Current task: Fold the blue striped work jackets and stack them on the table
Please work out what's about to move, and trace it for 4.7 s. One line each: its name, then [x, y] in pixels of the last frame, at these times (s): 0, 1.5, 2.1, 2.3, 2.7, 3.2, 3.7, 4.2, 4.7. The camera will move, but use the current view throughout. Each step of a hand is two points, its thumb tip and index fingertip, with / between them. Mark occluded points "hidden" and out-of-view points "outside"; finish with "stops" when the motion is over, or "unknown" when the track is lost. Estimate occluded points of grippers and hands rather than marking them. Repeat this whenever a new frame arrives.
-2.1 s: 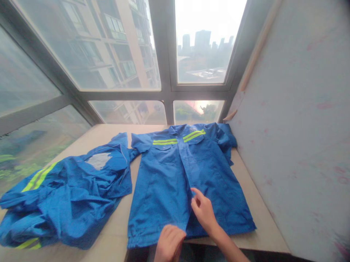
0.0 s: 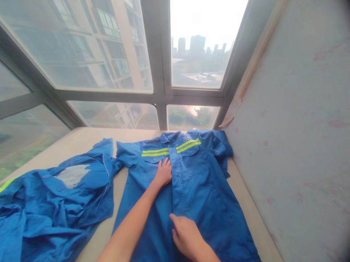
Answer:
blue work jacket with yellow stripes: [178, 193] [177, 201] [173, 204] [172, 201] [173, 194] [173, 191] [171, 194] [171, 195] [171, 197]
left hand: [172, 171]/[174, 164] outside outside/[100, 261] [152, 233]/[152, 219] [180, 179]/[178, 169] [177, 177]/[175, 168] [174, 185]/[177, 181] [190, 206]/[186, 200] outside/[232, 250]
right hand: [178, 230]/[170, 216] [244, 227]/[249, 217] [240, 238]/[237, 240] [239, 196]/[238, 196] unknown

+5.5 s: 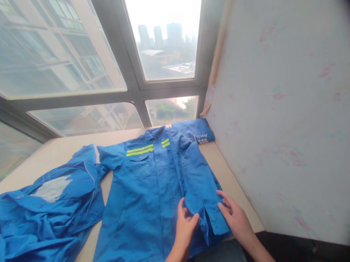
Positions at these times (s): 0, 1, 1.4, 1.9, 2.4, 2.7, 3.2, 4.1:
blue work jacket with yellow stripes: [161, 189] [166, 180] [167, 177] [161, 182] [161, 188] [161, 190] [161, 191] [161, 187]
left hand: [196, 212]/[184, 198] [174, 131]/[169, 131] [171, 131]/[168, 128] [177, 174]/[174, 171] [193, 210]/[189, 210] [201, 216]/[194, 210] [198, 228]/[197, 221] [189, 164]/[188, 155]
right hand: [220, 204]/[217, 194] [195, 143]/[194, 143] [202, 144]/[202, 145] [217, 187]/[217, 184] [217, 212]/[215, 201] [218, 209]/[217, 199] [227, 213]/[224, 206] [195, 183]/[189, 177]

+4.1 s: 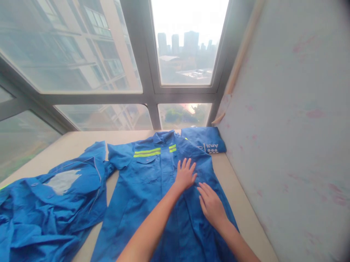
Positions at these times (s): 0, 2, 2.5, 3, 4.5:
left hand: [197, 175]/[196, 164] [118, 156]/[121, 157] unknown
right hand: [202, 197]/[196, 189] [182, 208]/[177, 199] [184, 208]/[178, 199] [183, 208]/[178, 199] [176, 202]/[179, 198]

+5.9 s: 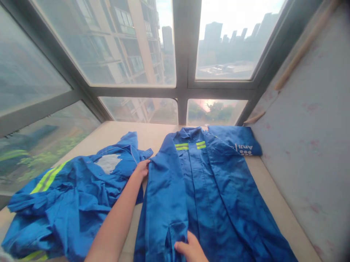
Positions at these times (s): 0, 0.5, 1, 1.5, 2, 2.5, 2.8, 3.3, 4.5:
blue work jacket with yellow stripes: [195, 188] [195, 189] [194, 189] [194, 185] [192, 183] [197, 190] [197, 196] [197, 194] [195, 197]
right hand: [175, 240]/[173, 229] [172, 246]/[170, 232] [179, 240]/[184, 255] [172, 136]/[174, 134] [173, 141]/[175, 139] [184, 237]/[185, 224] [171, 243]/[172, 240] [192, 244]/[186, 238] [224, 205]/[219, 191]

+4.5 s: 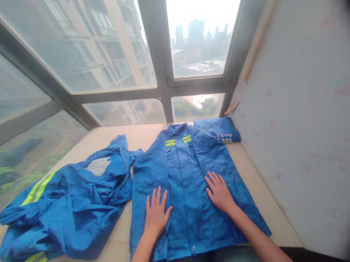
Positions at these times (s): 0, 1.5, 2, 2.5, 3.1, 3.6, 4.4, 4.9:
blue work jacket with yellow stripes: [184, 186] [179, 175] [179, 173] [178, 172] stops
left hand: [168, 205]/[167, 190] [177, 131]/[175, 127] [180, 133]/[180, 129] [184, 139]/[187, 137] [167, 130]/[166, 130] unknown
right hand: [209, 188]/[205, 177] [202, 173]/[198, 170] [203, 173]/[198, 171] [203, 173]/[198, 172] [187, 125]/[187, 125] unknown

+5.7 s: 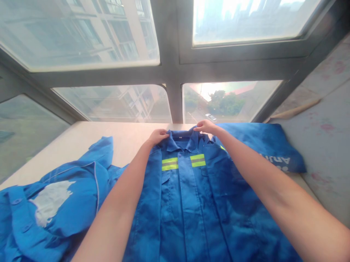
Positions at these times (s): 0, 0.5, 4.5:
blue work jacket with yellow stripes: [188, 205] [186, 205] [170, 233]
right hand: [194, 130]/[197, 131] [195, 128]/[197, 131] [205, 157]/[191, 151]

